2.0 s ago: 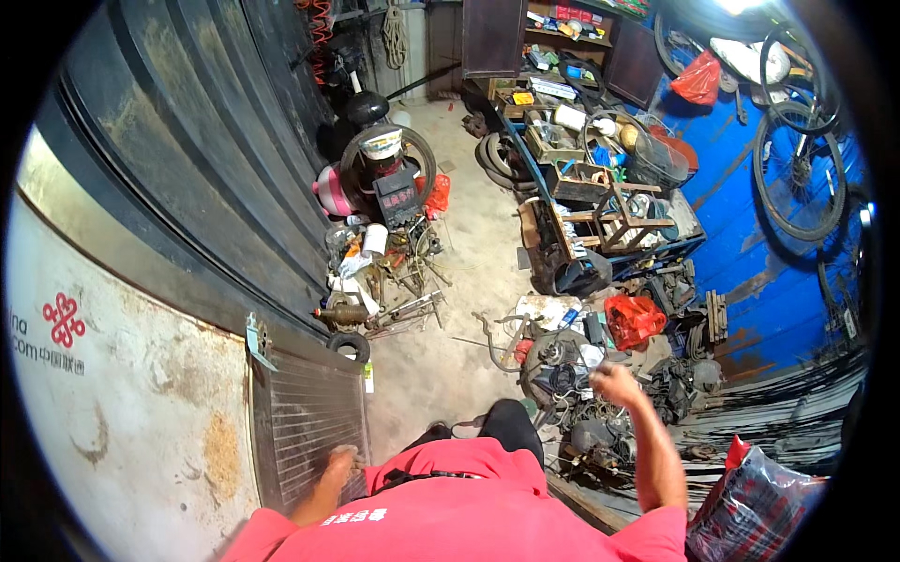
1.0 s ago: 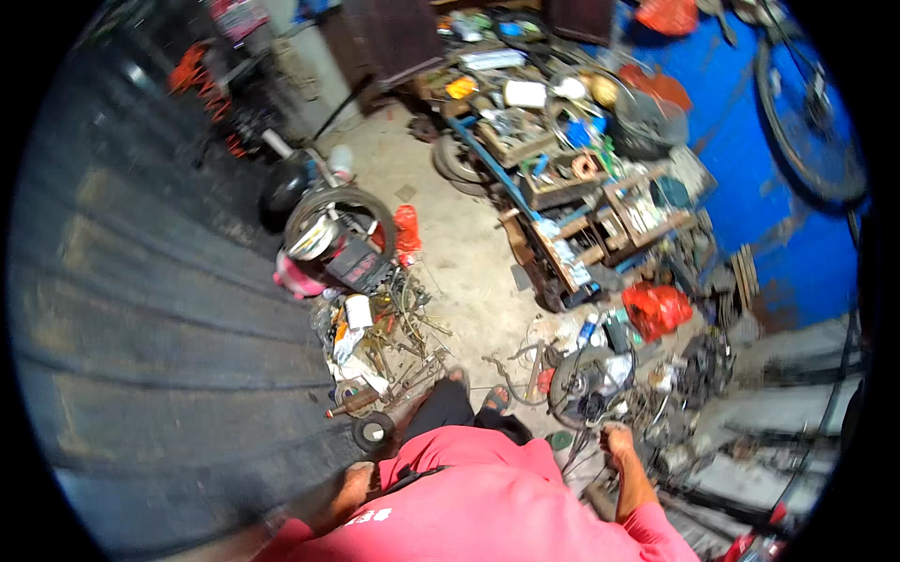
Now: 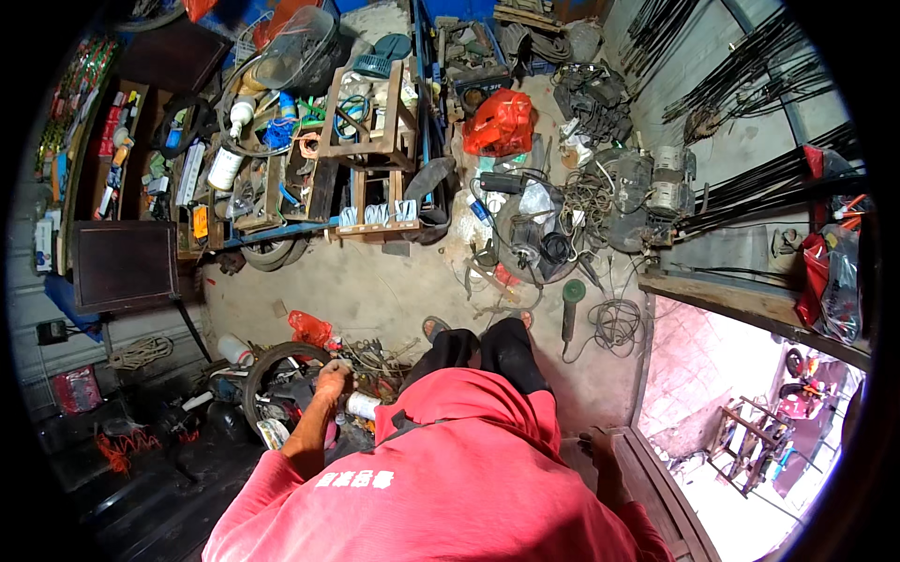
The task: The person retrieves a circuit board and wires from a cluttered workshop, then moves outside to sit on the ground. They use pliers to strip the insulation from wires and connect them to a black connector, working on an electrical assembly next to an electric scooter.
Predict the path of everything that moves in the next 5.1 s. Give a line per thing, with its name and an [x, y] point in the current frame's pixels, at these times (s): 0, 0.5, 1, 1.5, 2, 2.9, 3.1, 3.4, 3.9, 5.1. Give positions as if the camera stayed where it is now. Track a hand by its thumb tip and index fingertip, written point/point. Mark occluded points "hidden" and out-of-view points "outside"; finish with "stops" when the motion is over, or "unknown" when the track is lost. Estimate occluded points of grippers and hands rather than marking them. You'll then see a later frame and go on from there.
black charger box with yellow sticker: hidden hidden hidden hidden [584, 88] [588, 109] [590, 137] [583, 151] [594, 128] hidden
black charger box with white label and cord: hidden hidden hidden hidden hidden [602, 97] [602, 97] [602, 97] [602, 97] [640, 131]
left hand: [348, 366]/[350, 369] [369, 301]/[371, 302] [424, 222]/[420, 223] [516, 132]/[514, 135] [598, 161]/[596, 166] [595, 156]/[593, 161] [589, 159]/[588, 161] [586, 165]/[584, 167] [594, 151]/[592, 156] [619, 92]/[630, 104]
right hand: [591, 427]/[587, 425] [561, 455]/[562, 453] [596, 425]/[592, 424] [626, 377]/[618, 371] [636, 157]/[628, 161] [598, 130]/[596, 140] [599, 156]/[599, 164] [586, 168]/[590, 172] [607, 112]/[619, 100] [683, 142]/[657, 152]

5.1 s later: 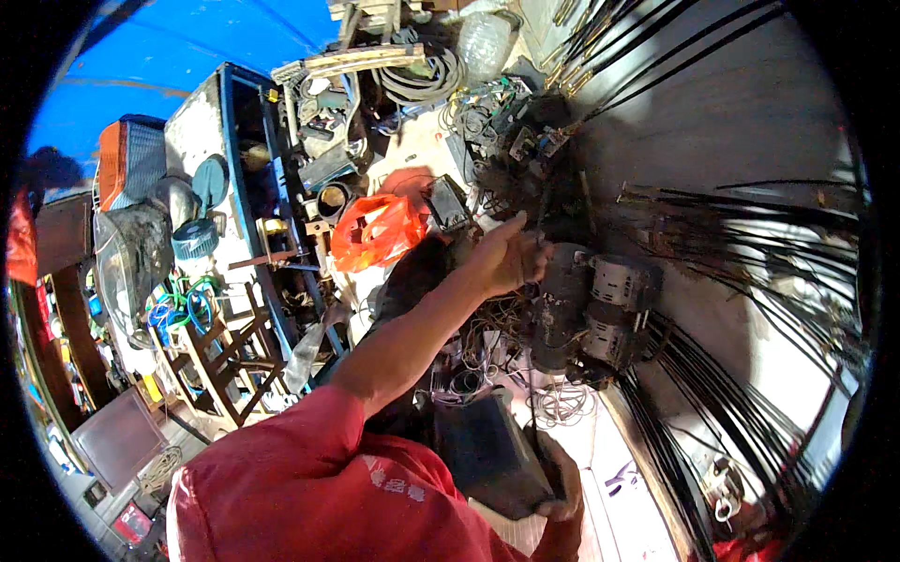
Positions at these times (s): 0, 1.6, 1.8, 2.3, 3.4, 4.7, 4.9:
black charger box with white label and cord: [489, 452] [577, 469] [553, 445] [495, 313] [494, 203] [492, 248] [490, 245]
green circuit board with attached cords: [506, 107] [506, 107] [506, 107] [506, 107] [483, 86] [596, 229] [610, 288]
left hand: [515, 212]/[537, 233] [306, 360]/[309, 309] [490, 372]/[503, 373] [488, 308]/[504, 319] [511, 233]/[510, 248] [500, 262]/[496, 265] [496, 254]/[495, 256]
right hand: [542, 509]/[538, 429] [593, 510]/[585, 487] [562, 469]/[568, 439] [488, 351]/[515, 330] [490, 99]/[505, 107] [644, 302]/[637, 277] [652, 345]/[647, 326]

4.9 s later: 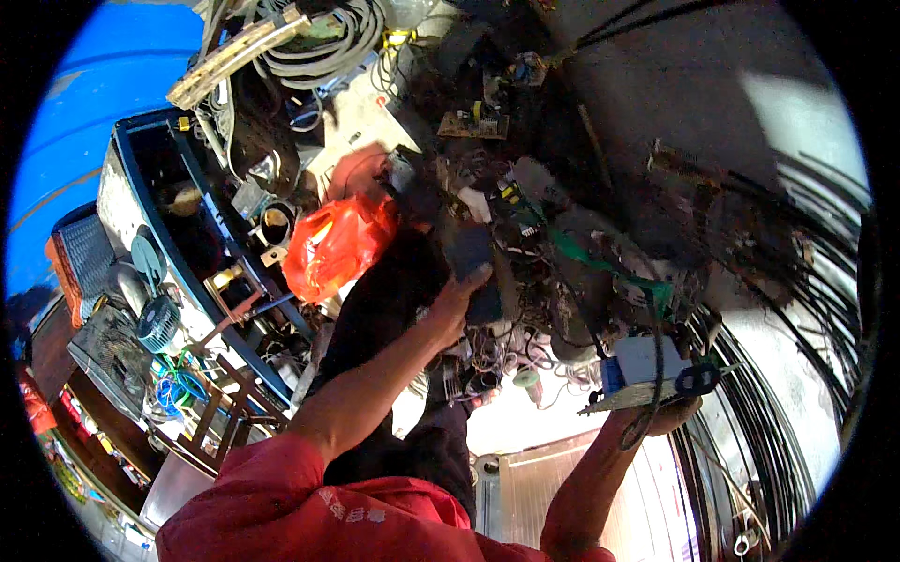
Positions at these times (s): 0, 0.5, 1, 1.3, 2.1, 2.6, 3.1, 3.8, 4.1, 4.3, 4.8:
black charger box with white label and cord: [475, 273] [490, 224] [491, 93] stops
green circuit board with attached cords: [654, 382] [696, 489] [668, 550] hidden hidden hidden hidden hidden hidden hidden hidden
left hand: [488, 268]/[487, 262] [486, 207]/[490, 205] [553, 221]/[555, 218] [694, 440]/[706, 420] unknown
right hand: [696, 392]/[693, 362] [698, 471]/[709, 436] [671, 506]/[692, 462] [661, 536]/[687, 495] [635, 411]/[646, 397] unknown

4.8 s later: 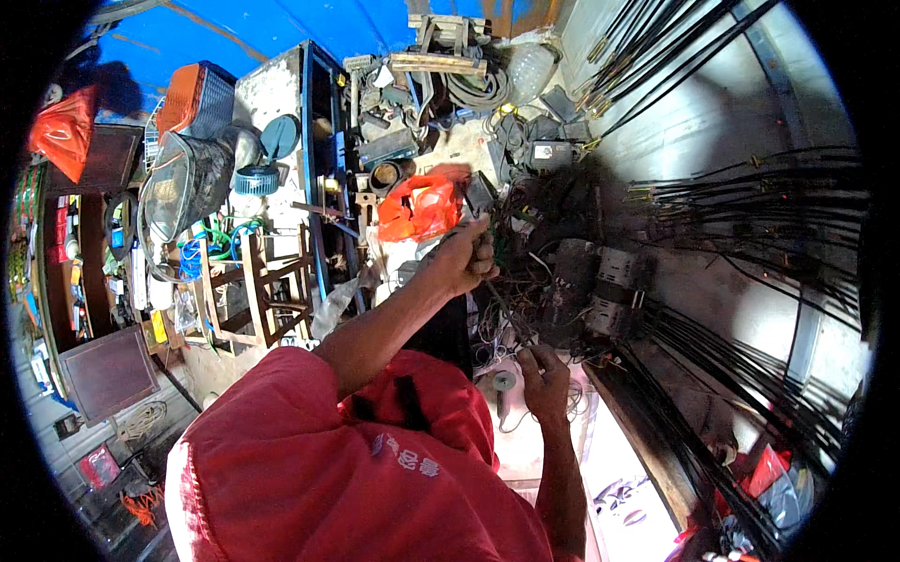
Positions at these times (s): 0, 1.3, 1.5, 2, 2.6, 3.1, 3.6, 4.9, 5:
green circuit board with attached cords: hidden [513, 297] [511, 236] [558, 192] [528, 205] [539, 250] [586, 306] [609, 555] [609, 554]
left hand: [485, 218]/[489, 238] [508, 286]/[512, 306] [504, 249]/[513, 260] [531, 200]/[540, 214] [530, 222]/[536, 238] [558, 282]/[555, 288] [587, 349]/[578, 351] [619, 491]/[607, 492] [620, 502]/[608, 503]
right hand: [526, 351]/[526, 353] [611, 363]/[586, 385] [617, 418]/[596, 439] [611, 484]/[591, 500] [600, 485]/[582, 498] [597, 489]/[579, 501] [583, 510]/[566, 514] outside outside

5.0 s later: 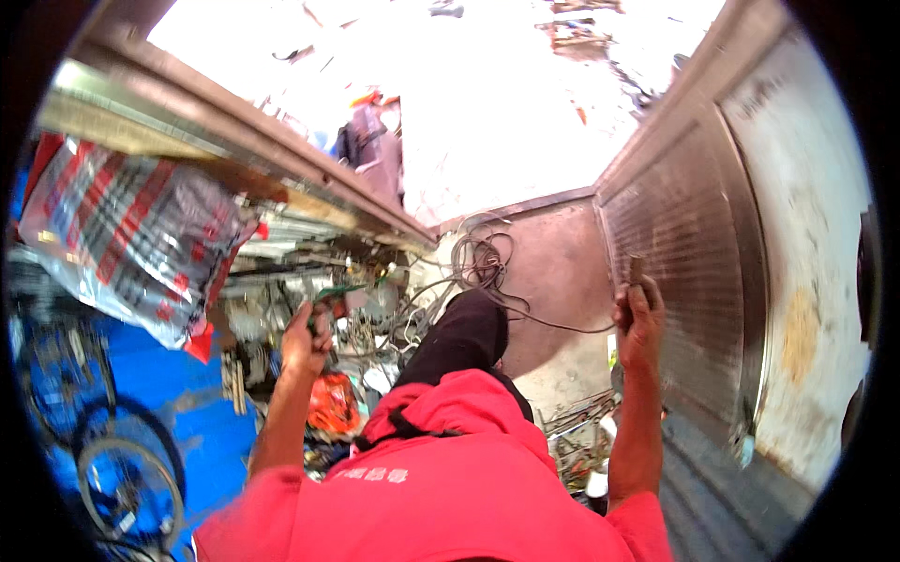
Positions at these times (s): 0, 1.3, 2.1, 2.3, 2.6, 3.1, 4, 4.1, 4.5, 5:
green circuit board with attached cords: [337, 298] [484, 111] [513, 79] [487, 93] [454, 137] [460, 143] [461, 138] [454, 141] [491, 120] [454, 138]
left hand: [306, 302]/[318, 309] [536, 100]/[528, 107] [359, 299]/[359, 290] [326, 341]/[333, 331] [269, 376]/[274, 362] [322, 380]/[332, 369] [284, 412]/[282, 390] [279, 423]/[277, 403] [354, 445]/[359, 437] [253, 521]/[248, 506]
right hand: [634, 288]/[630, 275] [505, 104]/[506, 112] [555, 50]/[557, 51] [534, 65]/[538, 64] [500, 112]/[502, 110] [488, 118]/[490, 118] [499, 105]/[502, 105] [503, 103]/[505, 103] [529, 55]/[537, 57] [525, 56]/[531, 59]

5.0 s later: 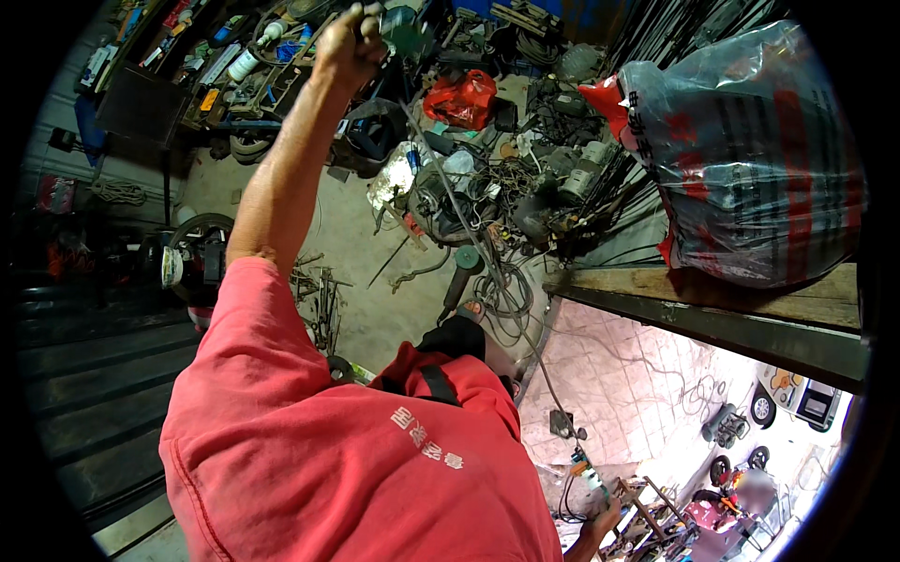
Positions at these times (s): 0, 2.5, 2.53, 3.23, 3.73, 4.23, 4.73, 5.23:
green circuit board with attached cords: [588, 478] [290, 166] [290, 164] [255, 196] [342, 207] [469, 254] [498, 267] [484, 285]
right hand: [615, 497]/[609, 499] [497, 261]/[485, 251] [501, 258]/[489, 246] [580, 286]/[581, 282] [543, 301]/[535, 299] [515, 315]/[507, 316] [531, 322]/[511, 316] [543, 308]/[529, 299]

